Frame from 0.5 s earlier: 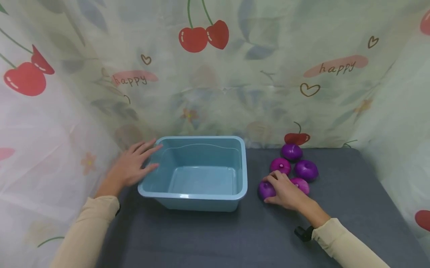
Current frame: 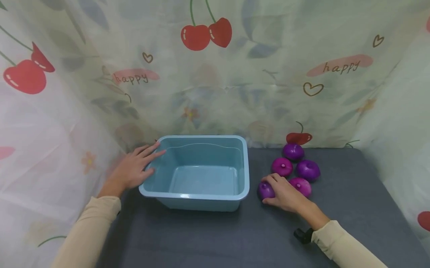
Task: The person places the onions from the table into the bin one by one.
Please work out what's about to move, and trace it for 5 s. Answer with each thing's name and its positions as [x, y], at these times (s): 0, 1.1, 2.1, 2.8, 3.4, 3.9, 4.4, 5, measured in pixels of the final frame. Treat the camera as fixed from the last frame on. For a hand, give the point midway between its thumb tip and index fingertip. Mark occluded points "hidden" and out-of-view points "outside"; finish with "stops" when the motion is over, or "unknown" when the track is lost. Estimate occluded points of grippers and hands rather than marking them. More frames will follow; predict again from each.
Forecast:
purple onion: [267, 190] [241, 141] [177, 149] [177, 161] [177, 165] [184, 178] stops
right hand: [261, 189] [236, 139] [175, 147] [174, 159] [175, 161] [176, 159] [183, 147] [234, 139]

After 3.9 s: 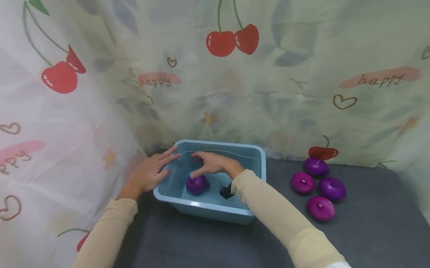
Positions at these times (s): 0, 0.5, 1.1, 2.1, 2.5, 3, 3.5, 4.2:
magenta onion: [321, 208] [321, 208] [321, 208] [321, 208] [321, 209] [316, 213] [316, 198] [309, 160]
right hand: [192, 164] [200, 153] [254, 149] [314, 191] [308, 200] [304, 208] [303, 193] [296, 157]

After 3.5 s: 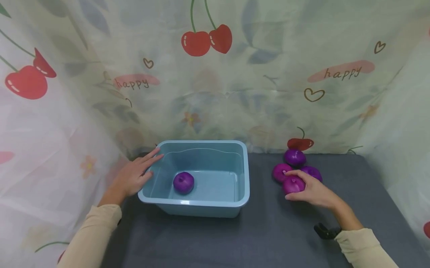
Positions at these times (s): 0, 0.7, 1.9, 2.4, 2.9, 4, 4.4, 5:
magenta onion: [294, 186] [284, 151] [195, 145] [185, 155] [183, 156] [192, 167] [223, 181] [223, 181]
right hand: [283, 183] [273, 149] [190, 146] [180, 157] [180, 158] [188, 170] [188, 170] [187, 161]

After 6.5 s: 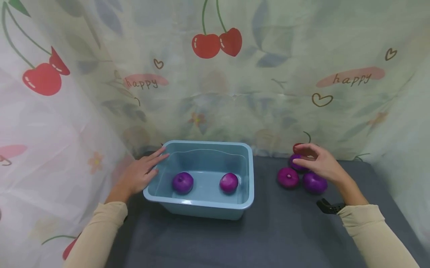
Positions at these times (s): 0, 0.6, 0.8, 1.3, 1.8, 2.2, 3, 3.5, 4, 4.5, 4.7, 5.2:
purple onion with pale underside: [314, 182] [314, 182] [314, 182] [314, 180] [316, 179] [318, 169] [289, 151] [266, 141] [239, 135] [210, 141] [202, 145] [186, 158]
right hand: [292, 153] [308, 163] [310, 166] [308, 174] [310, 173] [311, 163] [284, 146] [262, 138] [235, 132] [206, 138] [199, 143] [183, 155]

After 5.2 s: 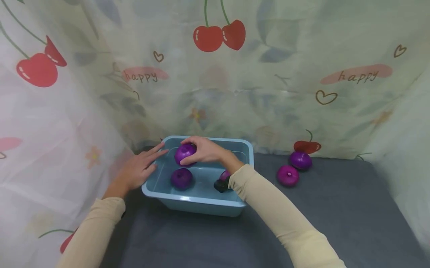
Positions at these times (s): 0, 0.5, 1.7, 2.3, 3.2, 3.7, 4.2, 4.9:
purple onion with pale underside: [186, 155] [183, 157] [227, 195] stops
right hand: [183, 151] [180, 155] [188, 160] [184, 155] [244, 138] [274, 147] [284, 164] [284, 171]

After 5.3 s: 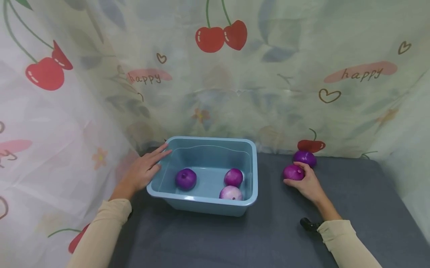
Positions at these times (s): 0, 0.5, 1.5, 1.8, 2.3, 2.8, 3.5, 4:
magenta onion: [294, 174] [291, 157] [249, 130] [229, 127] [199, 135] [189, 152] [195, 160] [218, 173]
right hand: [287, 169] [285, 152] [242, 130] [222, 128] [193, 137] [185, 153] [192, 162] [191, 162]

